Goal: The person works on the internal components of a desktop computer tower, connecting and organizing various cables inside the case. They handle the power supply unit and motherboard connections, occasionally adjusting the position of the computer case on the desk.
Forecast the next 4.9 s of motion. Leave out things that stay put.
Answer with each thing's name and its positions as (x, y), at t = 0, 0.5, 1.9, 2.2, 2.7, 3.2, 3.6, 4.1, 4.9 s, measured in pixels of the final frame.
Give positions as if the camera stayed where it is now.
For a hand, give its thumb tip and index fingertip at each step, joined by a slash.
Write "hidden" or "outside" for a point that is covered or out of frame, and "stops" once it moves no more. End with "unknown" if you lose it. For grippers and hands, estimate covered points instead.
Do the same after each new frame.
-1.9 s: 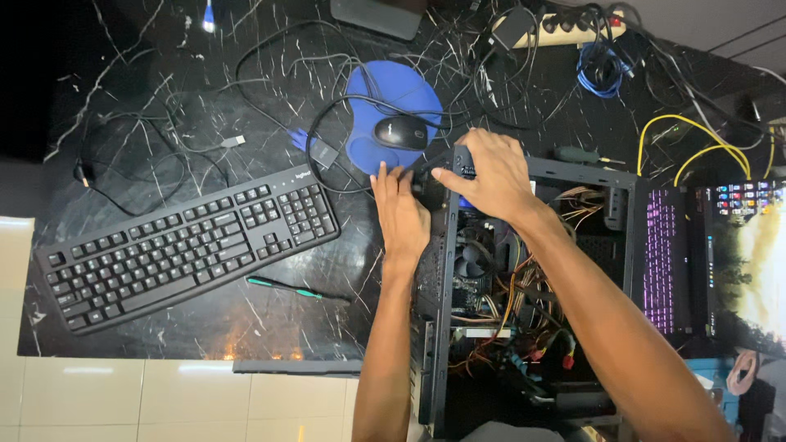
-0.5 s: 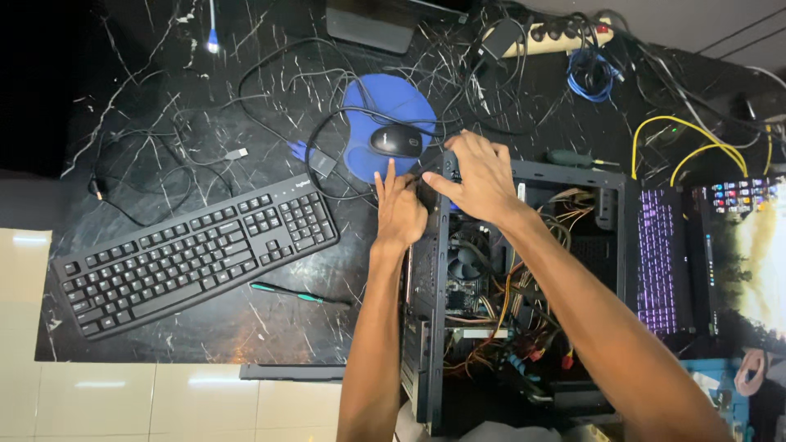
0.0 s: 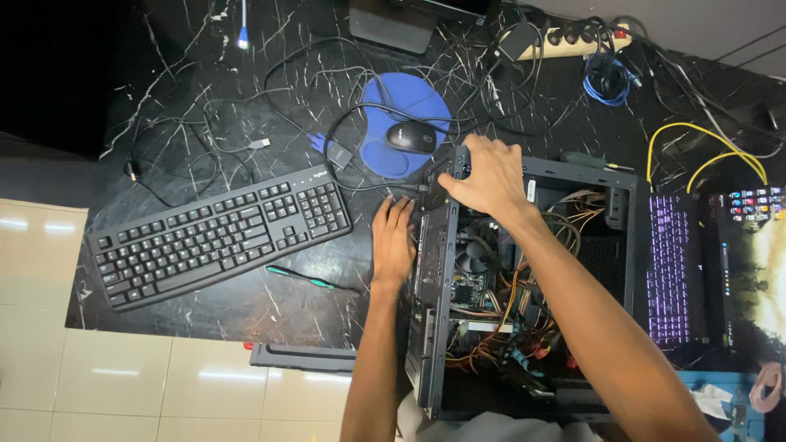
open black computer tower case: (528, 295) (527, 298) (494, 286) (490, 290) (505, 296) (504, 295) (499, 294) (495, 296) (489, 293)
black HDMI-to-VGA adapter with blue plug: (338, 155) (338, 155) (345, 201) (351, 216) (359, 228) (359, 236) (354, 242) stops
left hand: (412, 227)/(413, 204) (404, 225)/(402, 217) (400, 284)/(396, 277) (404, 302)/(403, 290) (404, 303)/(400, 299) (408, 307)/(406, 300) (403, 309)/(404, 313) (406, 307)/(403, 303) (405, 309)/(403, 305)
right hand: (444, 177)/(463, 157) (442, 175)/(467, 160) (417, 206)/(414, 173) (387, 250)/(387, 243) (390, 248)/(394, 248) stops

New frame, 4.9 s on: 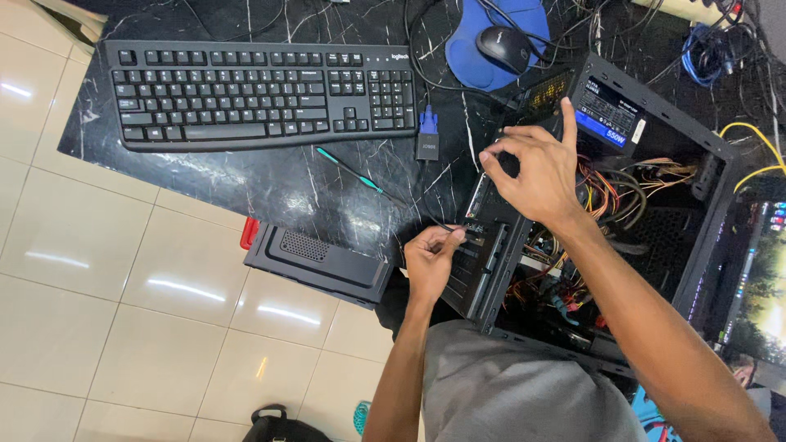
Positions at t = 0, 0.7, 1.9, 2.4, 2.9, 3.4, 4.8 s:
open black computer tower case: (589, 223) (599, 223) (626, 244) (595, 231) (616, 235) (616, 238) (644, 249)
left hand: (462, 230)/(460, 226) (468, 233)/(466, 230) (646, 169)/(619, 127) (598, 155)/(586, 121) (607, 162)/(604, 126) (606, 163)/(605, 128) (586, 158)/(572, 123)
right hand: (482, 154)/(489, 158) (477, 154)/(491, 158) (710, 205)/(693, 194) (642, 203)/(630, 188) (651, 230)/(635, 212) (680, 226)/(660, 208) outside/(721, 160)

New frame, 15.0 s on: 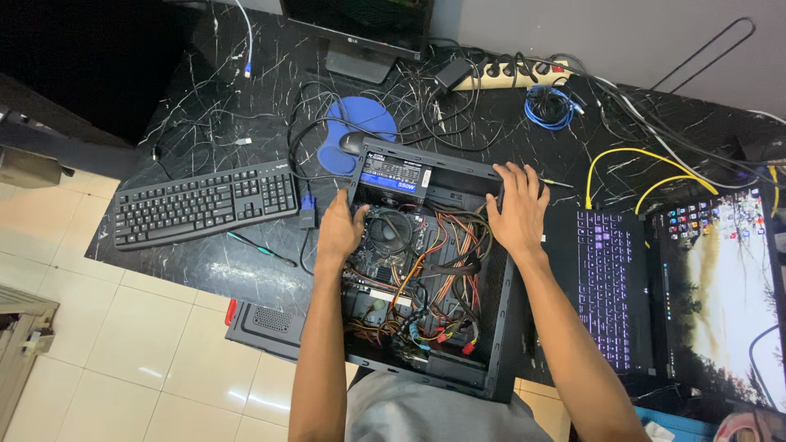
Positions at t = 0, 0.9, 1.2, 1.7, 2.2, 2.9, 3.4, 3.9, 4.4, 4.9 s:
open black computer tower case: (424, 268) (424, 268) (424, 268) (424, 268) (424, 268) (422, 274) (415, 265) (404, 262) stops
left hand: (366, 208)/(351, 191) (366, 207)/(350, 190) (366, 206)/(351, 191) (365, 207)/(350, 191) (365, 208)/(350, 193) (368, 191)/(347, 187) (368, 134)/(356, 162) (361, 131)/(355, 165) stops
right hand: (491, 194)/(496, 168) (491, 195)/(496, 168) (490, 194)/(495, 168) (490, 194)/(496, 168) (490, 194)/(496, 168) (459, 183)/(465, 159) (389, 166)/(400, 142) stops

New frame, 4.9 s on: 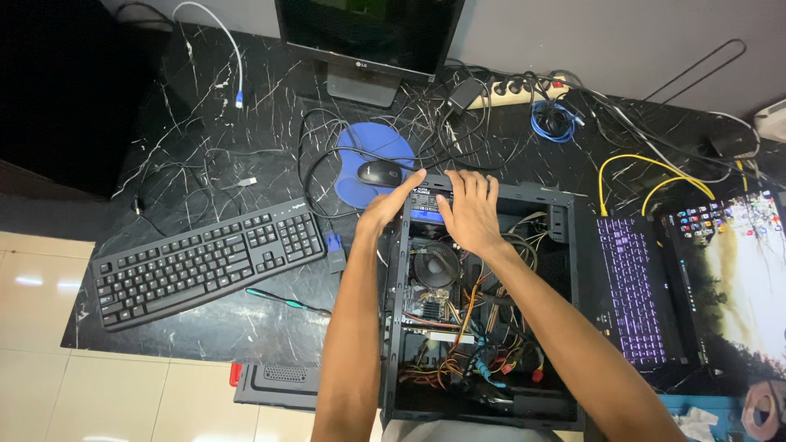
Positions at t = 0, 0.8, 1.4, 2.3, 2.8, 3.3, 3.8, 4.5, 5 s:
left hand: (431, 174)/(401, 201) (382, 205)/(376, 219) (377, 209)/(375, 222) (472, 301)/(472, 299) (429, 302)/(429, 305) (431, 296)/(427, 298) (434, 301)/(429, 302) (429, 301)/(421, 303) (456, 310)/(454, 313)
right hand: (439, 197)/(448, 173) (440, 196)/(448, 173) (439, 196)/(447, 172) (488, 257)/(485, 250) (468, 249)/(463, 250) stops

